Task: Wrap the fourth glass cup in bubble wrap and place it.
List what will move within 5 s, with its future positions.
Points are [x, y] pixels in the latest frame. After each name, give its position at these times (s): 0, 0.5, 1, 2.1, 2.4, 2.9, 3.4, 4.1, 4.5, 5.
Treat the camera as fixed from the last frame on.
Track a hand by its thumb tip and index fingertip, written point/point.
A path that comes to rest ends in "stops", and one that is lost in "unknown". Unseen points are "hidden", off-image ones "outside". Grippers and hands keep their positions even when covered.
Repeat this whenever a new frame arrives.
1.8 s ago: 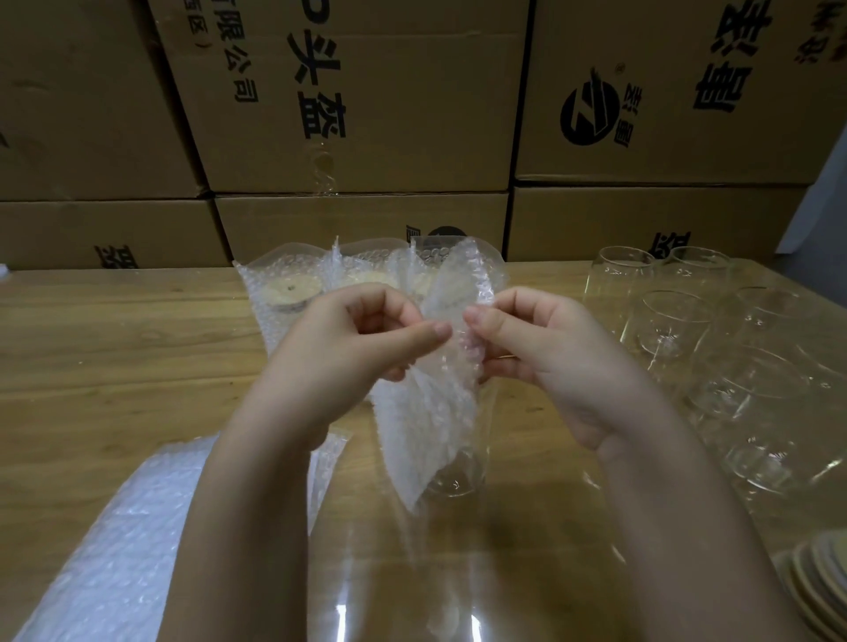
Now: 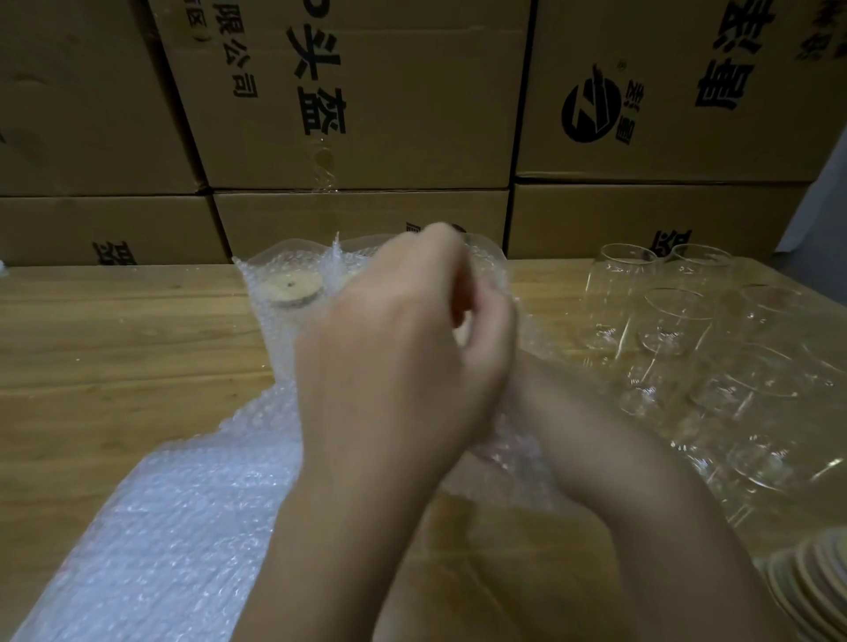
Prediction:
bubble wrap pouch: [519, 417] [505, 356] [391, 377] [390, 384] [418, 379] [436, 394] [484, 335] [467, 345] [454, 407] [430, 422]
glass cup with wooden lid: [454, 432] [454, 432] [454, 432] [501, 372] [648, 236] [552, 295] [571, 282] [481, 332] [458, 381] [435, 409]
left hand: [486, 274]/[462, 310] [476, 293]/[456, 305] [318, 303]/[322, 287] [340, 302]/[333, 317] [370, 298]/[367, 311] [403, 310]/[403, 330] [524, 416]/[461, 245] [524, 360]/[453, 246] [508, 345]/[439, 263] [463, 354]/[446, 292]

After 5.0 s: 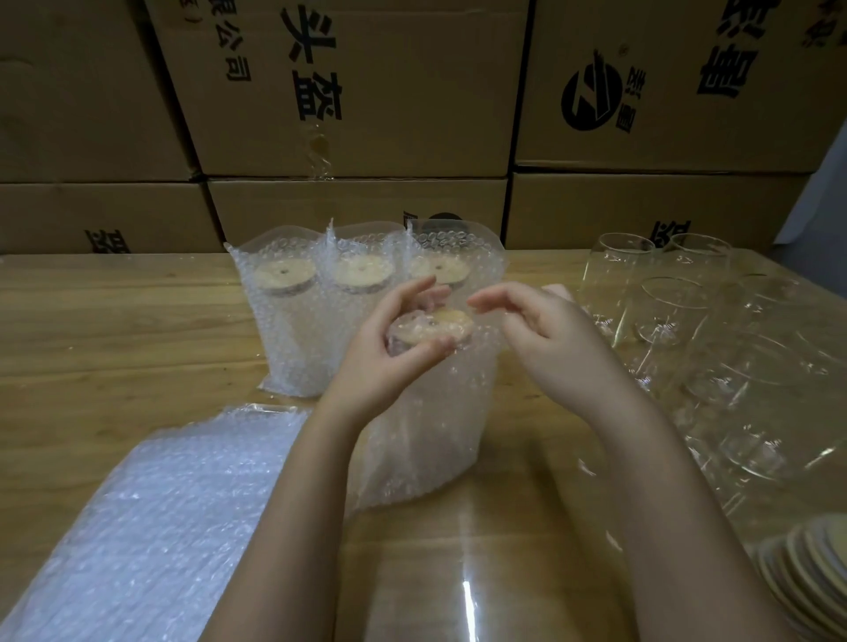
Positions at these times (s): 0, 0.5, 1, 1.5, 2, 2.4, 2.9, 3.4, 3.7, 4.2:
bubble wrap pouch: [423, 410] [425, 414] [431, 410] [436, 360] [440, 388] [430, 407] [423, 404] [420, 395] [423, 392] [423, 379]
glass cup with wooden lid: [429, 397] [430, 404] [437, 410] [433, 374] [441, 398] [441, 403] [436, 400] [424, 397] stops
left hand: [457, 341]/[440, 279] [424, 349]/[435, 307] [433, 382]/[424, 363] [369, 293]/[371, 297] [394, 317]/[399, 311] [415, 337]/[431, 333] [398, 332]/[409, 327] [352, 334]/[376, 325] [371, 335]/[375, 327] [357, 309]/[359, 303]
right hand: [506, 310]/[460, 306] [502, 334]/[460, 327] [494, 328]/[502, 329] [526, 284]/[519, 285] [536, 276]/[499, 269] [428, 372]/[428, 330] [416, 357]/[428, 325] [526, 311]/[471, 283] [498, 333]/[488, 343] [486, 315]/[488, 320]

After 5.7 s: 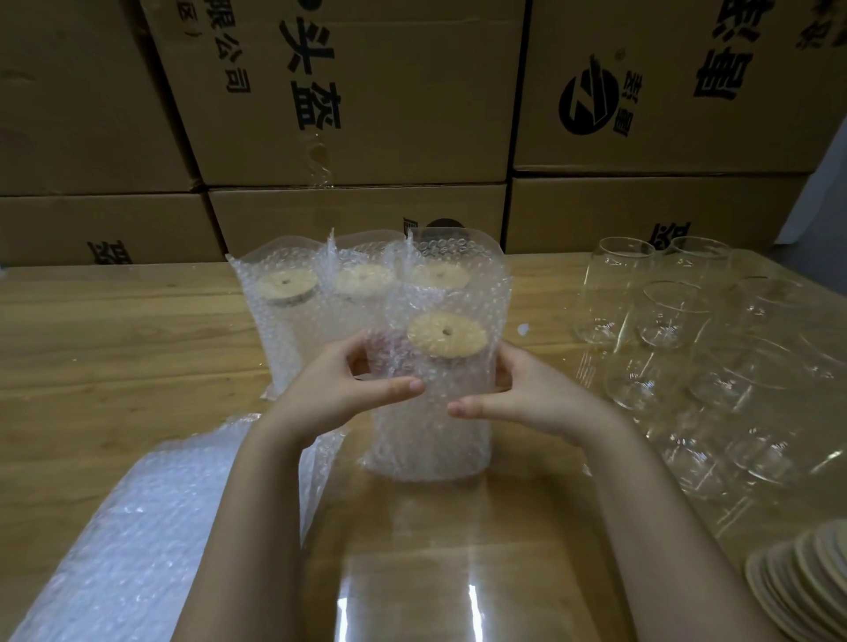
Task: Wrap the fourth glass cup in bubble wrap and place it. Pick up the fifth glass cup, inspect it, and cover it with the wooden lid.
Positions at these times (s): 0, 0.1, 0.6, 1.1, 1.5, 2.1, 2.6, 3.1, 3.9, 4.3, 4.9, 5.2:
bubble wrap pouch: [434, 384] [438, 380] [454, 374] [523, 329] [522, 306] [511, 313] [513, 316] stops
glass cup with wooden lid: [442, 394] [444, 391] [451, 387] [533, 347] [523, 320] [508, 324] stops
clear glass cup: [720, 410] [720, 410] [720, 410] [720, 410] [720, 410] [720, 410] [720, 410] [720, 410] [708, 428] [610, 402] [472, 434] [467, 436]
left hand: [433, 387]/[416, 348] [435, 383]/[417, 347] [463, 373]/[458, 337] [407, 337]/[406, 337] [446, 396]/[440, 391] [468, 405]/[453, 378] [467, 418]/[459, 390] [438, 430]/[448, 435] [440, 462]/[451, 464] [458, 463]/[458, 447] [429, 439]/[414, 399] [420, 426]/[408, 399]
right hand: [446, 415]/[445, 339] [442, 413]/[449, 335] [456, 386]/[451, 328] [505, 350]/[533, 293] [492, 310]/[564, 276] [479, 318]/[546, 281] [487, 354]/[533, 319] [516, 402]/[535, 371] [680, 394]/[704, 360] [606, 385]/[596, 369] [539, 400]/[548, 397] [548, 419]/[540, 393]

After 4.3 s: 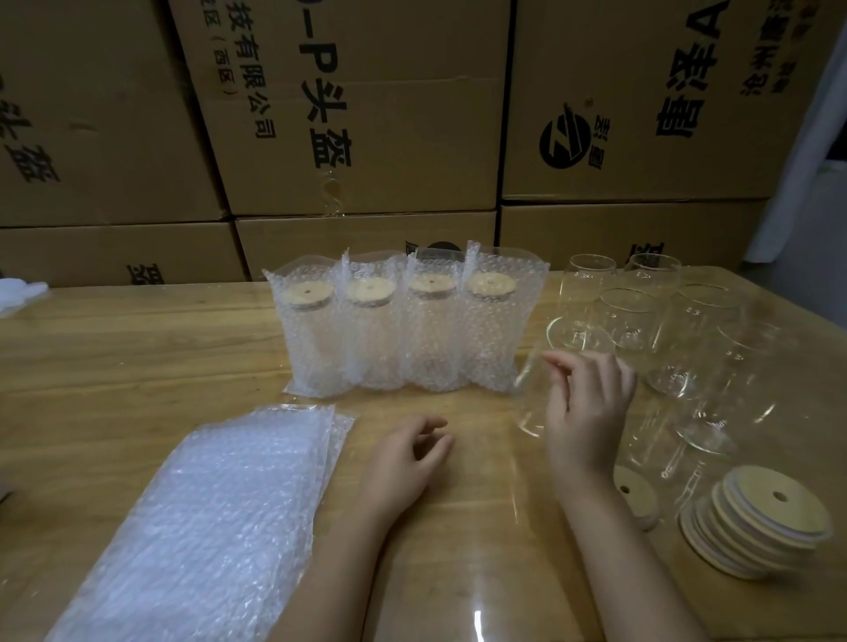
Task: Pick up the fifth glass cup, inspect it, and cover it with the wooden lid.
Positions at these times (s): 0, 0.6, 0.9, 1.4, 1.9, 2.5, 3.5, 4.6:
clear glass cup: [562, 377] [457, 409] [452, 411] [450, 419] [446, 418] [429, 399] [430, 398] [445, 422]
left hand: [448, 437]/[449, 426] [423, 410]/[412, 384] [416, 402]/[407, 386] [391, 390]/[418, 393] [408, 395]/[404, 374] [369, 375]/[376, 373] [364, 383]/[368, 370] [398, 378]/[422, 386]
right hand: [559, 363]/[553, 353] [512, 382]/[519, 378] [516, 393]/[512, 376] [507, 392]/[502, 359] [500, 385]/[485, 370] [492, 392]/[480, 358] [502, 377]/[476, 388] [469, 413]/[468, 380]

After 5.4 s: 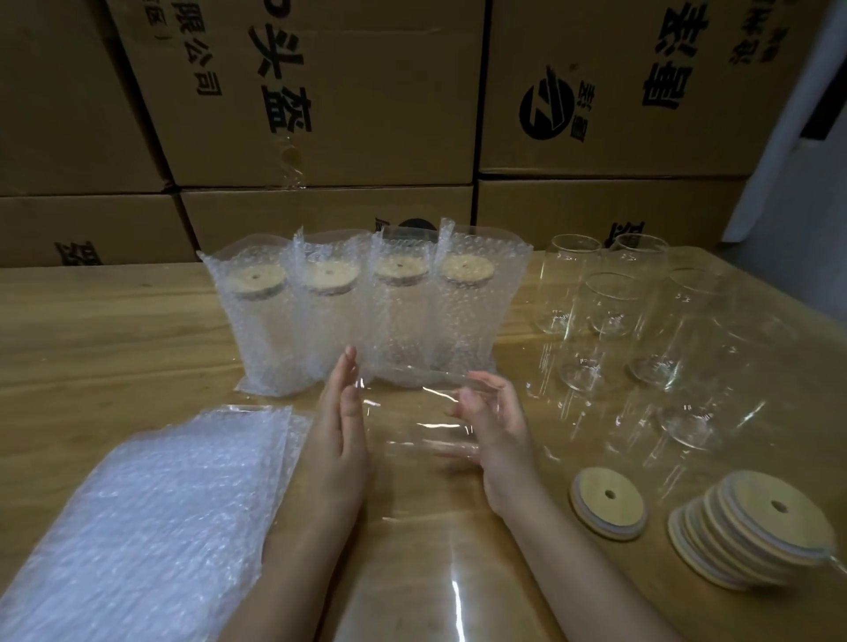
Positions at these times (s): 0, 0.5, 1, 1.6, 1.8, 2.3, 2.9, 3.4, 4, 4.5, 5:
clear glass cup: [418, 410] [437, 386] [427, 406] [426, 418] [418, 420] [444, 400] [418, 381] [387, 384] [426, 390] [445, 394] [405, 389]
left hand: [351, 385]/[352, 347] [401, 397]/[393, 367] [382, 393]/[367, 359] [367, 385]/[379, 380] [355, 385]/[364, 370] [437, 429]/[401, 361] [460, 412]/[376, 346] [350, 371]/[365, 355] [414, 391]/[400, 338] [463, 434]/[479, 401] [412, 396]/[381, 347]
right hand: [456, 390]/[462, 376] [486, 374]/[490, 354] [462, 390]/[468, 368] [441, 409]/[455, 375] [431, 420]/[444, 376] [463, 399]/[489, 346] [449, 388]/[450, 344] [388, 439]/[406, 368] [429, 412]/[462, 346] [472, 371]/[457, 352] [419, 405]/[414, 364]

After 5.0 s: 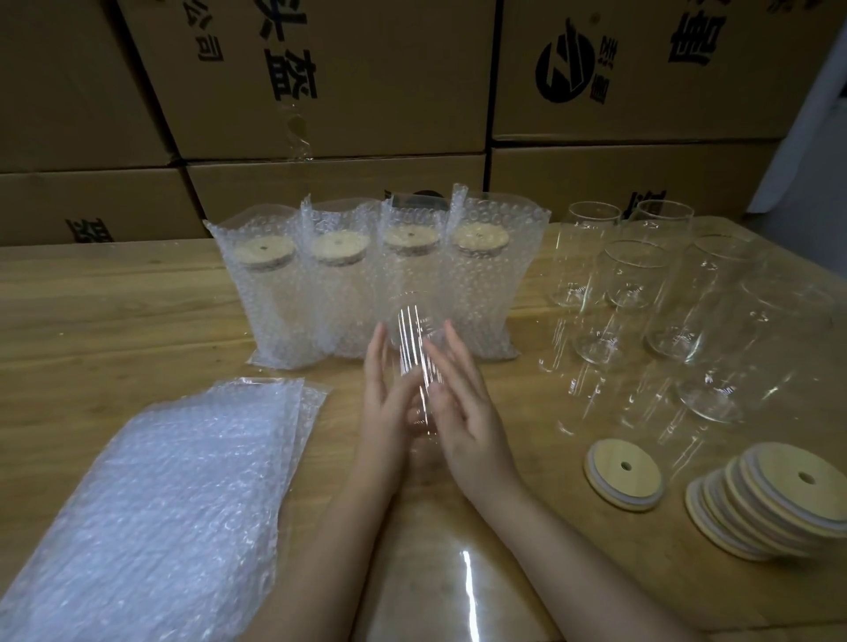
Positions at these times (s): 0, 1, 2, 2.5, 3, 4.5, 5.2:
clear glass cup: [417, 360] [432, 369] [444, 370] [448, 374] stops
round wooden lid with hole: [625, 473] [625, 473] [625, 473] [574, 413] [521, 351] [444, 311] [446, 313]
left hand: [425, 367]/[392, 317] [444, 382]/[379, 336] [483, 423]/[432, 348] [485, 428]/[433, 347] [487, 430]/[423, 343] [487, 424]/[427, 345] [485, 335]/[436, 280]
right hand: [431, 375]/[426, 335] [488, 368]/[463, 346] [523, 421]/[518, 398] [580, 449]/[557, 432] [504, 358]/[522, 314] [453, 328]/[458, 310] [421, 395]/[450, 329]

